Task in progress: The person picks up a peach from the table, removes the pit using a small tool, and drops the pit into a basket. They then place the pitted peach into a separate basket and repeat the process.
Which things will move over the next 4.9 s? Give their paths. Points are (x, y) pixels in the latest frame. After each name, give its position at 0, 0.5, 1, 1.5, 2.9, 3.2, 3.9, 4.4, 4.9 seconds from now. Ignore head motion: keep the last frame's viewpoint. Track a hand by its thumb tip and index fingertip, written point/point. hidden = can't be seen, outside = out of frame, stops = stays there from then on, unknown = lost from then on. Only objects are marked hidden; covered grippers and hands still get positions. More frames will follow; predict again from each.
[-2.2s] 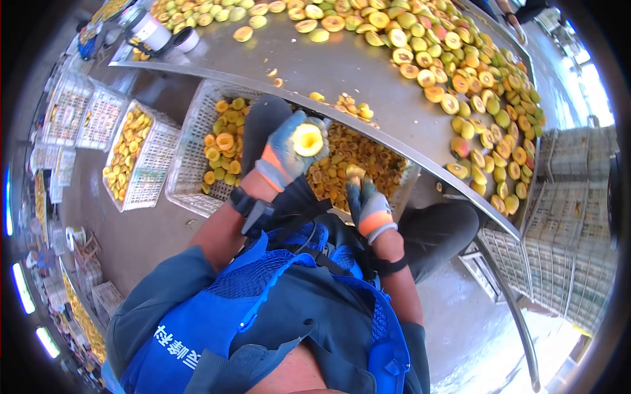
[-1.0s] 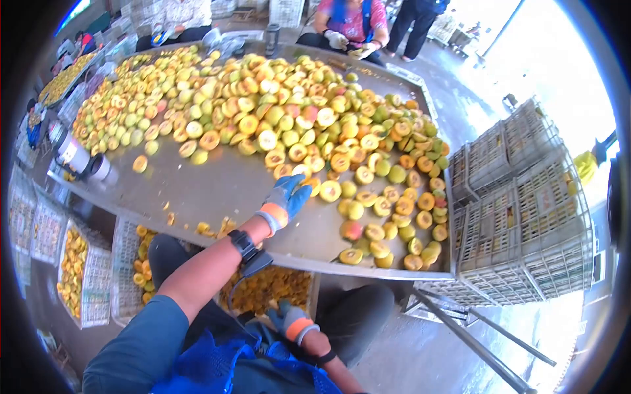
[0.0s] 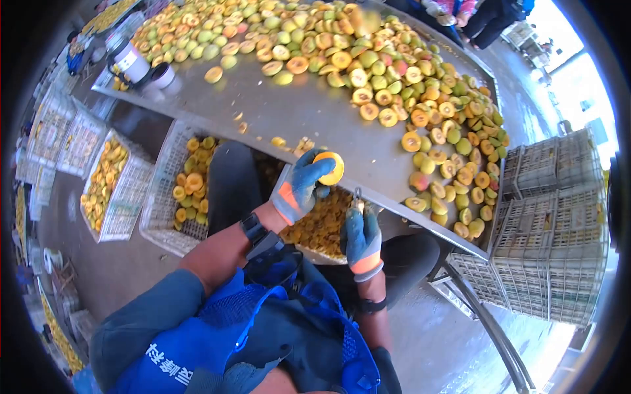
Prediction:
yellow-orange peach half: (329, 167) (306, 191) (303, 192) (305, 196) (302, 205) stops
small pitting tool: (358, 202) (314, 201) (311, 203) (310, 206) (306, 211) (306, 212) (305, 217) stops
left hand: (327, 161)/(331, 156) (290, 171)/(310, 171) (288, 177)/(308, 176) (294, 181)/(308, 180) (301, 192)/(311, 193) (304, 195)/(307, 193) (303, 186)/(311, 197) (299, 185)/(310, 196) (302, 194)/(311, 200)
right hand: (350, 215)/(347, 217) (310, 210)/(317, 211) (307, 213)/(313, 215) (304, 215)/(309, 216) (305, 217)/(300, 220) (302, 219)/(302, 220) (307, 220)/(296, 236) (303, 221)/(295, 230) (311, 221)/(300, 241)

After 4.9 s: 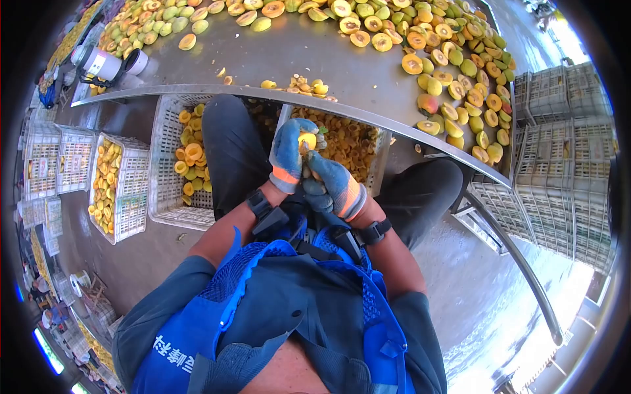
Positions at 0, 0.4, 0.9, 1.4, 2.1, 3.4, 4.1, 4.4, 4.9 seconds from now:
yellow-orange peach half: (307, 142) (309, 154) (308, 162) (306, 148) stops
small pitting tool: (309, 155) (312, 164) (319, 159) (305, 159) (303, 160) (307, 166) (307, 167) (307, 166) (313, 165)
left hand: (300, 127)/(312, 133) (308, 128)/(317, 142) (313, 134)/(319, 152) (294, 125)/(308, 135) (293, 125)/(308, 138) (298, 126)/(311, 143) (293, 125)/(311, 141) (293, 122)/(311, 140) (301, 116)/(317, 137)
right hand: (315, 155)/(308, 179) (310, 168)/(310, 175) (312, 176)/(321, 170) (309, 163)/(301, 179) (310, 159)/(304, 181) (315, 161)/(310, 179) (317, 163)/(311, 177) (316, 162)/(305, 176) (323, 164)/(312, 181)

